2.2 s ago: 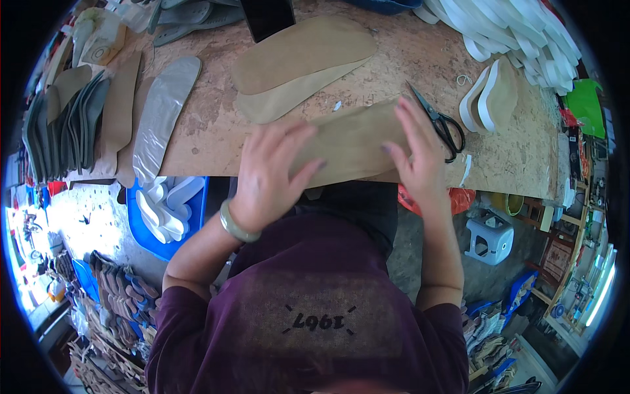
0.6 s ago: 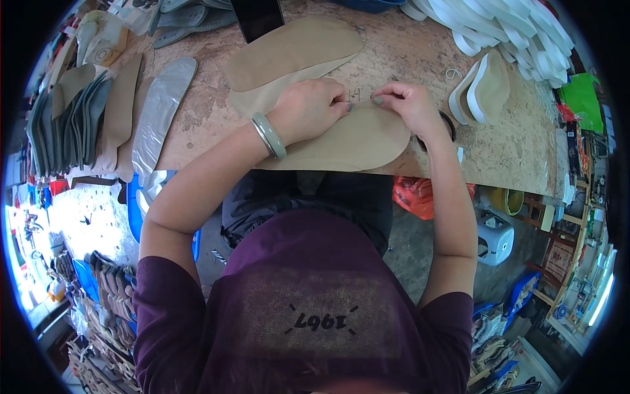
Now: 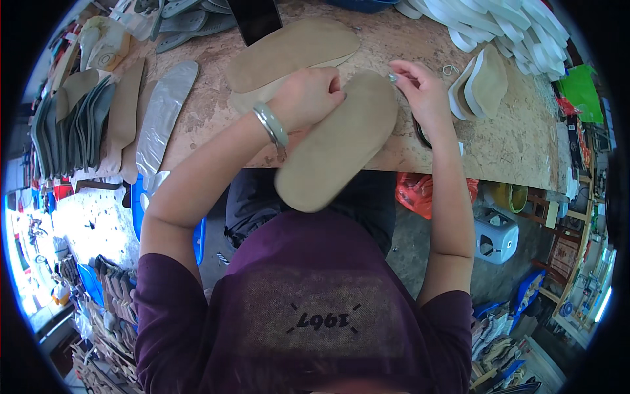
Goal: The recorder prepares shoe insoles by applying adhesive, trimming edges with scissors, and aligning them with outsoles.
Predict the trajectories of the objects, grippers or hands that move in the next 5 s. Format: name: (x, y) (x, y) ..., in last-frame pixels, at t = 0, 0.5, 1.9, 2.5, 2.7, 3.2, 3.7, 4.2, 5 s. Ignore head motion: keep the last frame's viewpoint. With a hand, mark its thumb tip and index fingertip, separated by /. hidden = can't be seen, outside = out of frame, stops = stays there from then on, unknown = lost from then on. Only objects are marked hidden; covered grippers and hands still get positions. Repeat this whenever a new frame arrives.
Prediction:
tan-covered insole with white base: (340, 140) (354, 140) (339, 136) (336, 142) (335, 141) (337, 142) (340, 158) (336, 161) (296, 123)
left hand: (342, 95)/(329, 93) (331, 142)/(348, 121) (384, 209)/(402, 184) (342, 185)/(364, 172) (341, 185)/(365, 172) (344, 187)/(367, 172) (341, 226)/(347, 196) (338, 192)/(337, 161) (328, 179)/(330, 143)
right hand: (397, 78)/(392, 68) (361, 177)/(355, 150) (399, 152)/(401, 132) (358, 137)/(369, 127) (349, 132)/(363, 124) (312, 113)/(317, 104) (327, 107)/(326, 101) (306, 112)/(309, 102) (436, 137)/(443, 117)

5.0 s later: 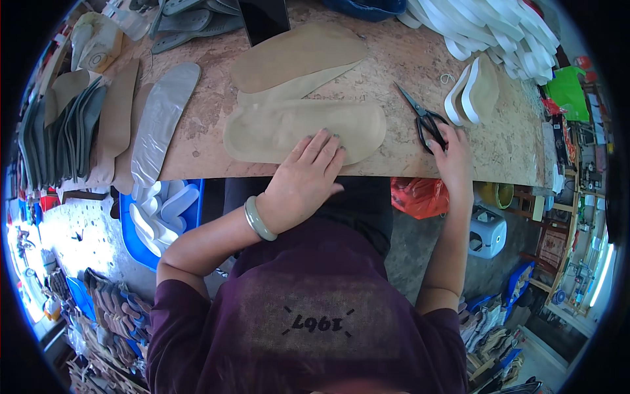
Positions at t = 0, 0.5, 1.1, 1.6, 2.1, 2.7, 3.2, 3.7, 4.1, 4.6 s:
tan-covered insole with white base: (305, 131) (324, 141) (327, 141) (342, 152) (349, 152) (354, 150) (351, 146) (352, 141) (353, 140) (374, 146)
black-handled scissors: (423, 116) (424, 128) (433, 103) (385, 139) (425, 138) (452, 143) (445, 136) (439, 131) (432, 125) (374, 142)
left hand: (337, 187)/(340, 152) (354, 177)/(364, 155) (336, 175)/(346, 152) (349, 186)/(364, 168) (358, 189)/(370, 168) (366, 197)/(383, 177) (362, 190)/(383, 177) (361, 187)/(383, 174) (364, 188)/(386, 179) (374, 196)/(387, 189)
right hand: (433, 143)/(440, 125) (428, 149)/(434, 126) (445, 116)/(438, 84) (384, 149)/(384, 131) (410, 144)/(411, 129) (435, 144)/(442, 127) (426, 132)/(429, 118) (420, 123)/(418, 114) (416, 114)/(418, 103) (387, 133)/(375, 119)

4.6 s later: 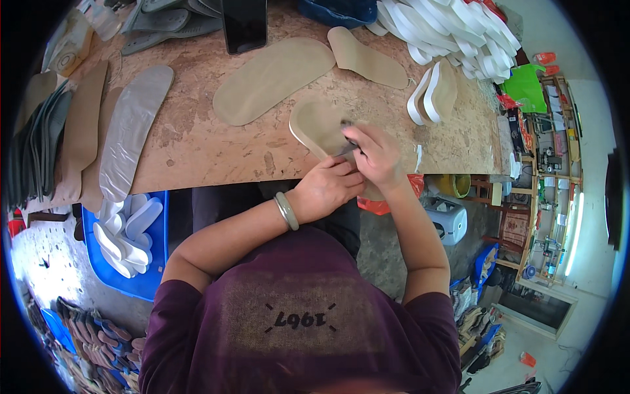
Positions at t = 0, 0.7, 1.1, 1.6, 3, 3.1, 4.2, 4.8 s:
tan-covered insole with white base: (343, 148) (348, 151) (348, 148) (347, 149) (344, 152) (344, 154) (300, 133) (304, 134)
black-handled scissors: (349, 144) (406, 105) (357, 90) (354, 93) (379, 74) (391, 75) (405, 107) (408, 118)
left hand: (346, 195)/(357, 187) (349, 195)/(357, 190) (349, 194)/(355, 190) (350, 193)/(353, 192) (354, 196)/(357, 157) (351, 195)/(356, 158) (329, 182)/(342, 145) (333, 172)/(347, 150)
right hand: (356, 135)/(346, 122) (389, 106)/(392, 99) (353, 88)/(350, 79) (340, 96)/(341, 83) (364, 76)/(368, 66) (375, 74)/(381, 63) (387, 111)/(390, 96) (390, 118)/(393, 107)

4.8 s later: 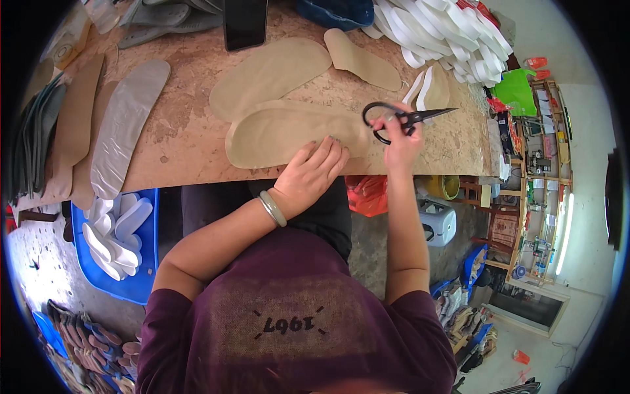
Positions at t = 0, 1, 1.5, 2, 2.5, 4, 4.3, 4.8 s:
black-handled scissors: (404, 119) (405, 123) (349, 157) (357, 154) (352, 153) (367, 95) (325, 111) (309, 107)
left hand: (328, 171)/(343, 149) (328, 170)/(344, 148) (330, 174)/(343, 156) (330, 175)/(342, 157) (329, 176)/(344, 159) stops
right hand: (386, 119)/(389, 107) (390, 117)/(398, 106) (352, 146)/(348, 136) (355, 152)/(346, 139) (348, 141)/(341, 135) (338, 103)/(337, 93) (317, 111)/(314, 102) (303, 112)/(301, 100)

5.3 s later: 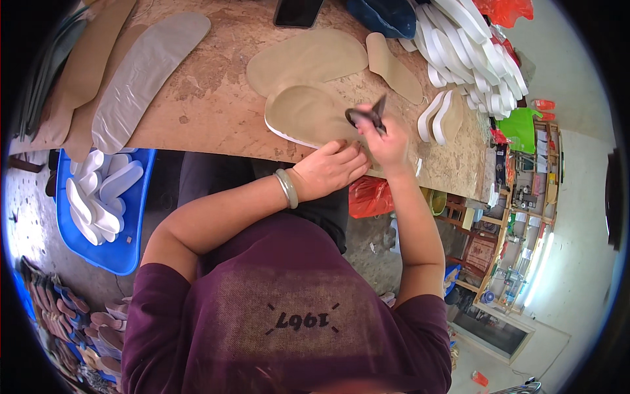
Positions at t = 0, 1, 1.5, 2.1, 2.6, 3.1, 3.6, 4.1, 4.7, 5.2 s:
tan-covered insole with white base: (331, 125) (331, 128) (325, 125) (311, 141) (314, 136) (313, 137) (264, 144) (294, 135) stops
black-handled scissors: (370, 116) (339, 115) (333, 54) (367, 89) (354, 59) (329, 63) (392, 84) (407, 116) (409, 104) (412, 105)
left hand: (349, 172)/(365, 160) (352, 173)/(361, 164) (348, 176)/(356, 167) (344, 173)/(326, 121) (345, 178)/(328, 125) (342, 178)/(326, 123) (297, 186)/(299, 128) (326, 166)/(342, 140) stops
right hand: (361, 116)/(358, 107) (339, 107)/(334, 94) (321, 56)/(318, 51) (355, 89)/(354, 67) (330, 65)/(330, 53) (317, 66)/(315, 58) (381, 75)/(382, 66) (390, 112)/(392, 99) (393, 98)/(397, 88) (404, 96)/(408, 88)

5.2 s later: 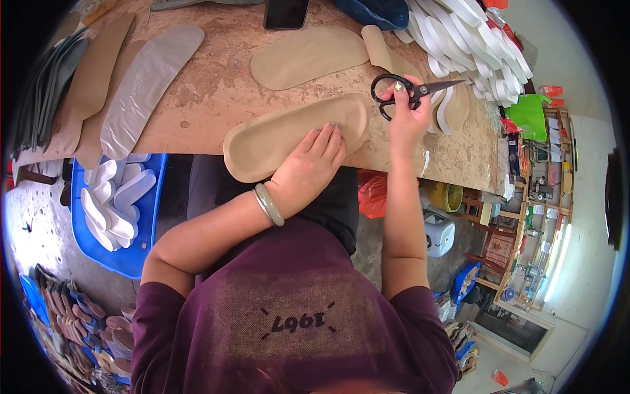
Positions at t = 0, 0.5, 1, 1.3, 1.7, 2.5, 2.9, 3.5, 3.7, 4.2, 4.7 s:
tan-covered insole with white base: (295, 136) (292, 134) (292, 133) (290, 134) (295, 133) (298, 139) (306, 138) (349, 133) (359, 137) (381, 129) (459, 104)
black-handled scissors: (411, 94) (390, 88) (383, 96) (355, 102) (390, 98) (373, 116) (407, 116) (410, 125) stops
left hand: (326, 160)/(338, 136) (322, 165)/(337, 140) (323, 164)/(338, 142) (321, 163)/(337, 142) (321, 178)/(338, 151) (275, 135)/(269, 113) (273, 131)/(264, 122) (318, 141)/(315, 140) (325, 140)/(318, 141) (344, 143)/(345, 142) (321, 98)/(326, 79)
right hand: (401, 85)/(405, 77) (373, 82)/(373, 76) (366, 87)/(368, 80) (353, 96)/(355, 87) (377, 90)/(375, 81) (361, 119)/(362, 102) (402, 111)/(409, 100) (366, 139)/(358, 140) (385, 138)/(375, 137) (381, 159)/(402, 132) (471, 118)/(476, 117)

